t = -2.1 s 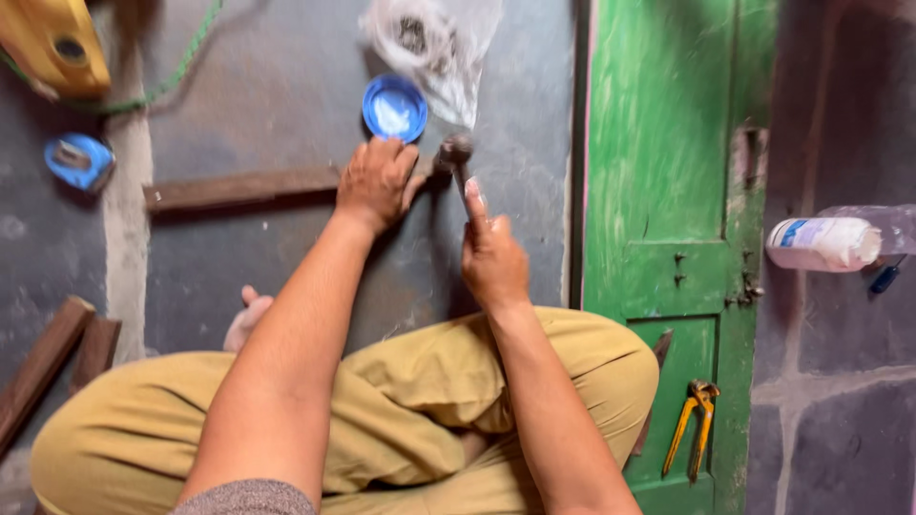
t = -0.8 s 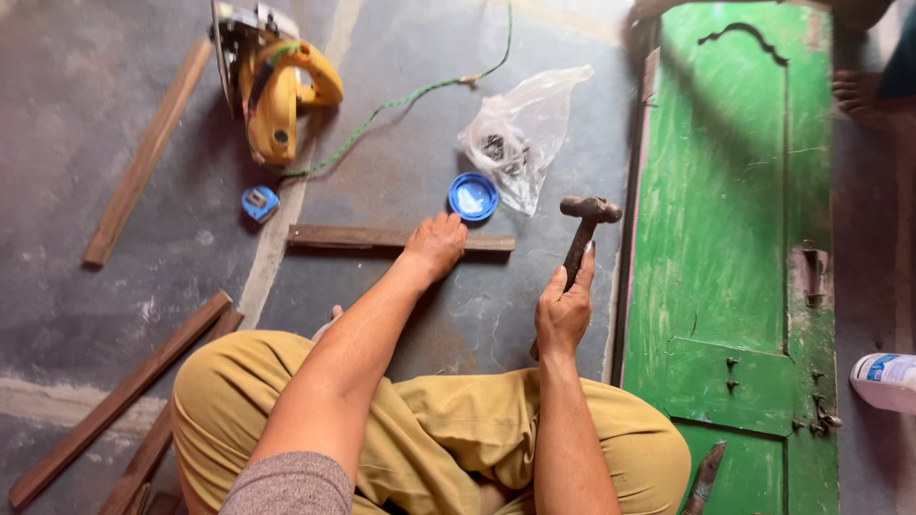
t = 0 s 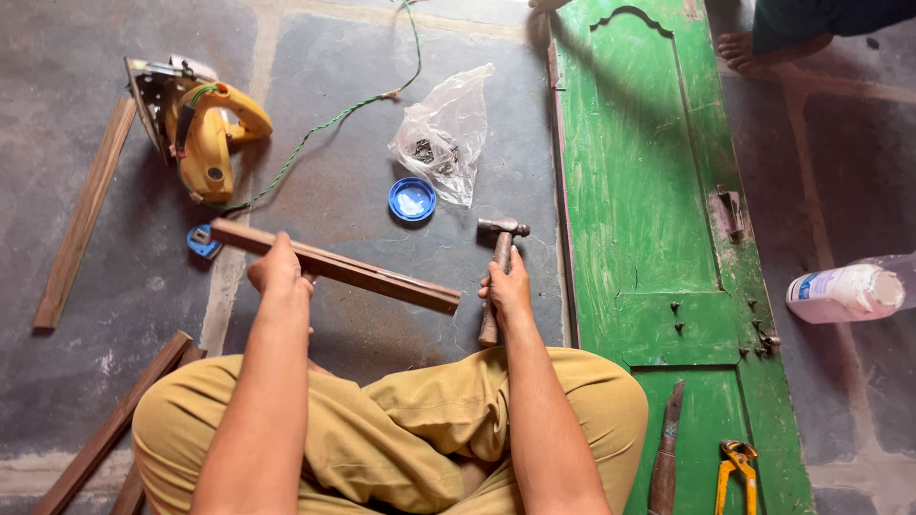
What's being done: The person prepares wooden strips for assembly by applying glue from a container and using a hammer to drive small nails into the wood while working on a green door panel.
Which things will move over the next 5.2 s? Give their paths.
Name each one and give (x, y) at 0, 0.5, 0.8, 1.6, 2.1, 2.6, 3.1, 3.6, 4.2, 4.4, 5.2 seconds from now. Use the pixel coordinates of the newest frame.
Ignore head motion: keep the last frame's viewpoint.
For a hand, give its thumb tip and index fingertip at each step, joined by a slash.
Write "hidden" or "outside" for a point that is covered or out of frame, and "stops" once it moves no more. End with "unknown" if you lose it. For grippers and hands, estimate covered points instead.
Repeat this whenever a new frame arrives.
dark wooden strip: (336, 266) (285, 295) (351, 304) (363, 291) (362, 287) (378, 276) (379, 254) (354, 242) (373, 183) (333, 244) (312, 282)
ball-peen hammer: (499, 262) (467, 250) stops
yellow-handled pincers: (737, 475) (737, 475) (754, 487) (519, 369) (478, 326) (482, 309) (466, 309) (420, 287) (461, 278) (538, 252) (537, 261)
left hand: (283, 235)/(283, 251) (388, 256)/(360, 236) (425, 315)/(430, 279) (448, 262)/(445, 250) (466, 270)/(463, 248) (472, 258)/(458, 244) (467, 248)/(458, 226) (430, 215)/(422, 217) (413, 187)/(389, 178) (425, 220)/(387, 193) (400, 275)/(393, 256)
right hand: (492, 264)/(509, 244) (532, 268)/(564, 254) outside/(770, 509) (521, 416)/(514, 371) (489, 376)/(483, 330) (472, 357)/(486, 309) (457, 348)/(451, 330) (433, 335)/(425, 319) (467, 321)/(459, 289) (552, 294)/(566, 253) (526, 284)/(562, 272)

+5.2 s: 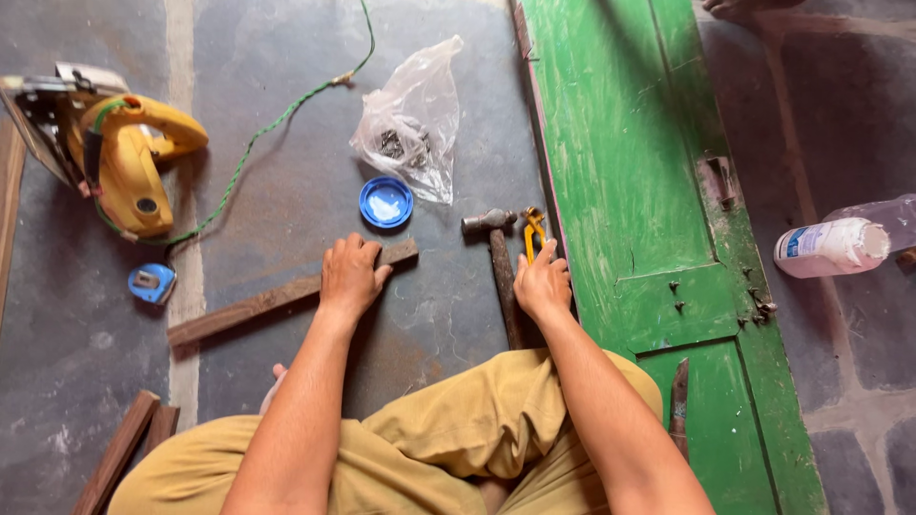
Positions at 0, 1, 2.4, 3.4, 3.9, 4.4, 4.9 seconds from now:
ball-peen hammer: (501, 265) (492, 155) (511, 212) (519, 189) (511, 189) (315, 203) (238, 258)
left hand: (390, 270)/(379, 250) (393, 153)/(397, 155) (400, 247)/(401, 241) (405, 249)/(407, 246) (406, 251)/(408, 248) (406, 253)/(379, 217) (406, 255)/(378, 219)
right hand: (523, 261)/(558, 244) (486, 287)/(513, 272) (506, 272)/(519, 250) (504, 265)/(517, 241) (503, 266)/(515, 243) (467, 276)/(456, 243) (460, 279)/(443, 251)

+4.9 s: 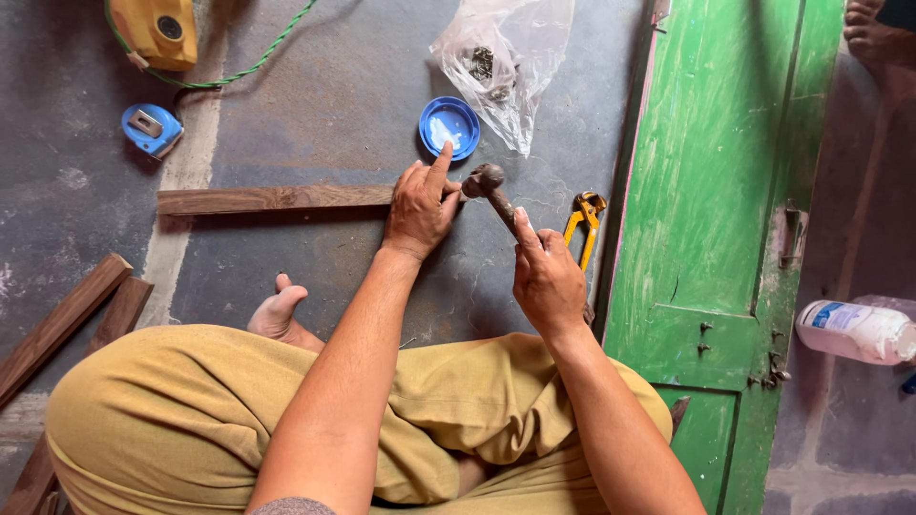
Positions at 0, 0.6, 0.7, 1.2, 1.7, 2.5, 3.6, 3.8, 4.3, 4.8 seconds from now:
dark wooden strip: (308, 197) (312, 203) (316, 205) (321, 198) (321, 207) (332, 204) (333, 199) (326, 217) (331, 195) (323, 214)
left hand: (457, 192)/(446, 140) (461, 210)/(444, 145) (459, 215)/(446, 152) (461, 211)/(455, 186) (464, 209)/(457, 185) (461, 212)/(457, 188) stops

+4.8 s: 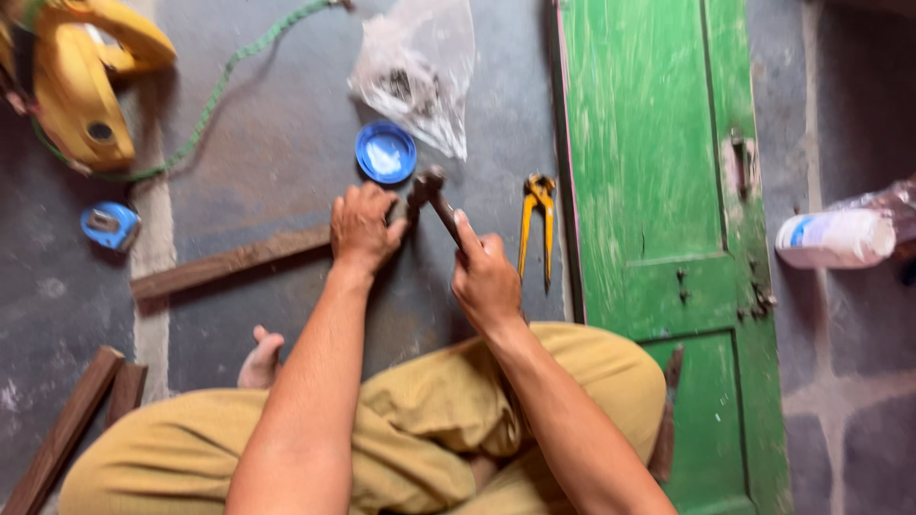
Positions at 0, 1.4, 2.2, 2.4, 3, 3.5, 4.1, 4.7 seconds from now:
dark wooden strip: (269, 249) (271, 236) (271, 220) (267, 241) (263, 230) (368, 259) (495, 353) (381, 388)
ball-peen hammer: (447, 219) (442, 205) (452, 186) (454, 207) (478, 213) (492, 269) stops
left hand: (404, 217)/(397, 190) (410, 205)/(398, 177) (410, 208)/(396, 187) (408, 204)/(398, 178) (384, 199)/(391, 178) (267, 249)/(257, 187) (384, 263)/(406, 227) (315, 324)/(402, 334)
right hand: (462, 244)/(458, 205) (460, 229)/(452, 191) (468, 242)/(463, 214) (474, 240)/(462, 208) (471, 240)/(498, 211) (462, 362)/(485, 321) (590, 478)/(584, 433) outside/(486, 493)

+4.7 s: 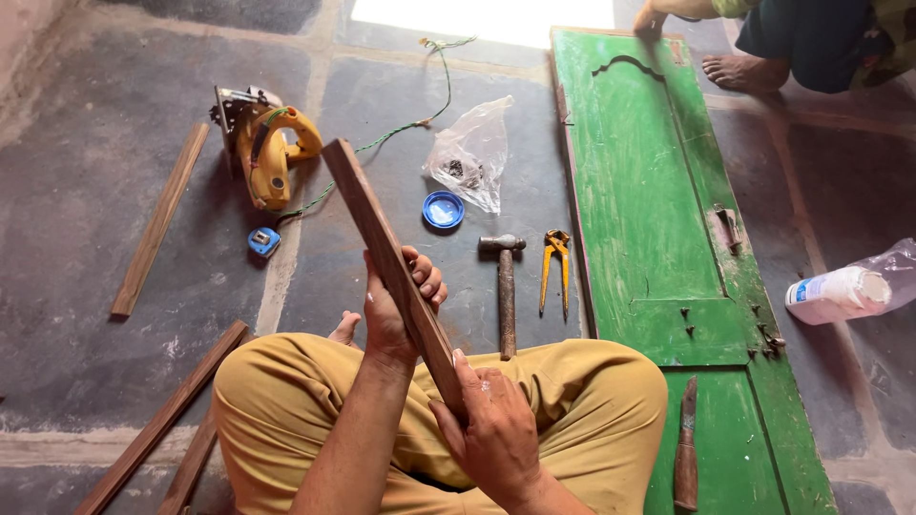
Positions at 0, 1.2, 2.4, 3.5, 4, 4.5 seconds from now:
dark wooden strip: (398, 279) (419, 268) (395, 268) (467, 273) (465, 275) (471, 281)
ball-peen hammer: (505, 286) (505, 286) (505, 286) (657, 233) (582, 255) (592, 251)
left hand: (366, 251)/(412, 256) (418, 256)/(419, 248) (468, 314)/(452, 283) (537, 268)/(522, 260) (526, 263)/(521, 260) (534, 264)/(523, 259)
right hand: (435, 403)/(460, 348) (463, 353)/(456, 341) (520, 303)/(487, 288) (642, 240)/(659, 226) (587, 266)/(588, 236) (596, 253)/(599, 221)

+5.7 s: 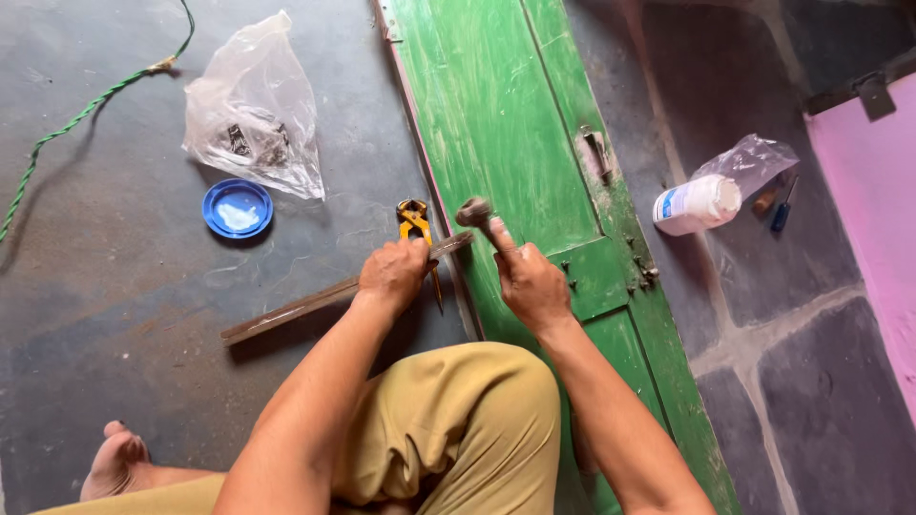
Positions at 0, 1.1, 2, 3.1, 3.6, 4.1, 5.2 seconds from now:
dark wooden strip: (348, 289) (353, 299) (347, 298) (300, 266) (59, 355) (30, 303) (119, 256)
ball-peen hammer: (490, 232) (550, 277) (486, 240) (547, 284) (548, 306) stops
left hand: (429, 253)/(415, 247) (422, 266)/(423, 255) (442, 268)/(421, 260) (216, 188)/(305, 186) outside outside (1, 220)/outside
right hand: (499, 247)/(497, 209) (541, 295)/(563, 260) (498, 264)/(491, 225) (545, 301)/(554, 268) (240, 435)/(241, 361) (290, 400)/(270, 330) (384, 378)/(372, 322)

